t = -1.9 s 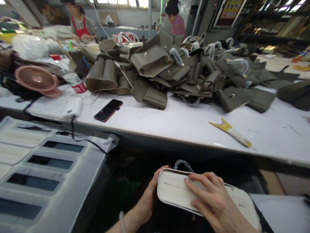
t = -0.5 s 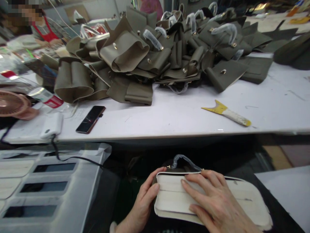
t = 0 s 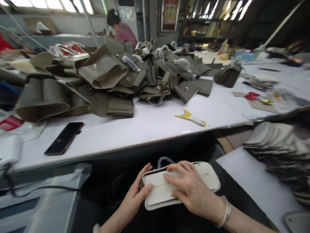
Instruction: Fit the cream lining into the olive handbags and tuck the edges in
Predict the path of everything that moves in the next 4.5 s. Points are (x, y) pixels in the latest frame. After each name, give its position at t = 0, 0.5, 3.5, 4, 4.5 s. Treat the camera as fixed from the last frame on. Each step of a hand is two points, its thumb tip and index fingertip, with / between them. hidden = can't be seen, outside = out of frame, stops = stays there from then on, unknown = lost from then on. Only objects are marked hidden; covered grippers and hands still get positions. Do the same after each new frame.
cream lining insert: (180, 184) (184, 183) (193, 183) (185, 183) (185, 180)
olive handbag with wrapped handle: (177, 210) (186, 204) (181, 178) (178, 184) (177, 172)
left hand: (149, 182)/(148, 165) (182, 199)/(186, 167) (206, 184)/(212, 186) (205, 166)/(210, 167) (206, 169)/(210, 169)
right hand: (177, 190)/(164, 180) (199, 181)/(193, 161) unknown

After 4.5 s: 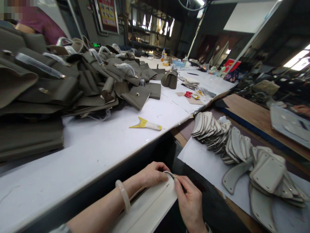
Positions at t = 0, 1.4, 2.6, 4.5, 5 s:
cream lining insert: (148, 208) (153, 206) (134, 228) (154, 208) (159, 206)
olive handbag with wrapped handle: (138, 204) (138, 199) (116, 220) (121, 208) (126, 211)
left hand: (167, 180)/(170, 177) (167, 182)/(169, 179) (147, 195)/(152, 173) (147, 190)/(155, 181) (153, 193)/(162, 180)
right hand: (176, 179)/(171, 177) (172, 178)/(163, 182) (167, 180)/(163, 171) (140, 171)/(145, 174) (135, 174)/(136, 175)

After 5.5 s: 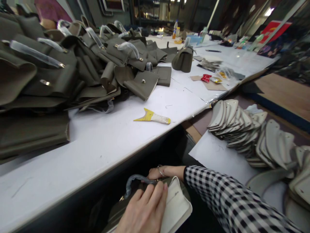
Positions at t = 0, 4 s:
cream lining insert: (170, 210) (148, 230)
olive handbag with wrapped handle: (128, 210) (131, 220)
left hand: (158, 205)/(166, 187) (132, 191)/(130, 199)
right hand: (142, 179)/(148, 180) outside/(98, 228)

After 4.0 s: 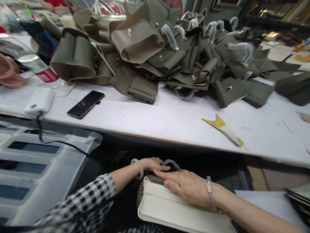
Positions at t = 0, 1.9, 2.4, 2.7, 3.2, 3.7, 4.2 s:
cream lining insert: (182, 208) (217, 217) (217, 212) (222, 218) (187, 206) (182, 204) (186, 209)
olive handbag with wrapped handle: (170, 188) (180, 199) (180, 192) (181, 194) (179, 212) (176, 220) (178, 226)
left hand: (172, 169)/(164, 172) outside/(216, 227) (213, 221)/(214, 222) (217, 224)/(216, 221) (208, 226)/(207, 223) (197, 222)/(199, 227) (177, 221)/(175, 226)

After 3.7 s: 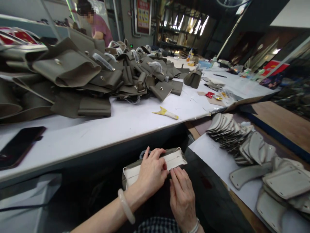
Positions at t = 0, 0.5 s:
left hand: (164, 169)/(166, 171) (153, 176)/(153, 180)
right hand: (173, 182)/(170, 171) (160, 190)/(157, 178)

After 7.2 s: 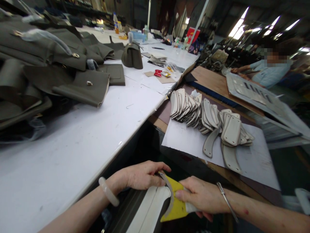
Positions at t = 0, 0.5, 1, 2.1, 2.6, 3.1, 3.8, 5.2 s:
cream lining insert: (149, 210) (147, 208) (139, 220) (143, 222) (149, 213) (145, 217) (145, 216) (148, 214)
olive handbag with wrapped handle: (132, 208) (129, 207) (122, 214) (130, 231) (133, 222) (130, 230) (129, 230) (134, 227)
yellow forked scraper tool: (178, 202) (174, 204) (161, 205) (154, 168) (144, 168) (148, 167) (166, 162) (166, 169)
left hand: (165, 184)/(172, 173) (164, 183)/(171, 171) (165, 181)/(169, 164) (151, 182)/(158, 174) (152, 181)/(159, 177) (151, 181)/(157, 182) (148, 181)/(139, 158) (149, 182)/(151, 165)
right hand: (178, 193)/(183, 203) (174, 197)/(177, 210) (158, 192)/(161, 217) (155, 169)/(148, 183) (138, 171)/(139, 174) (146, 167)/(150, 169) (151, 157)/(162, 154) (146, 168)/(158, 162)

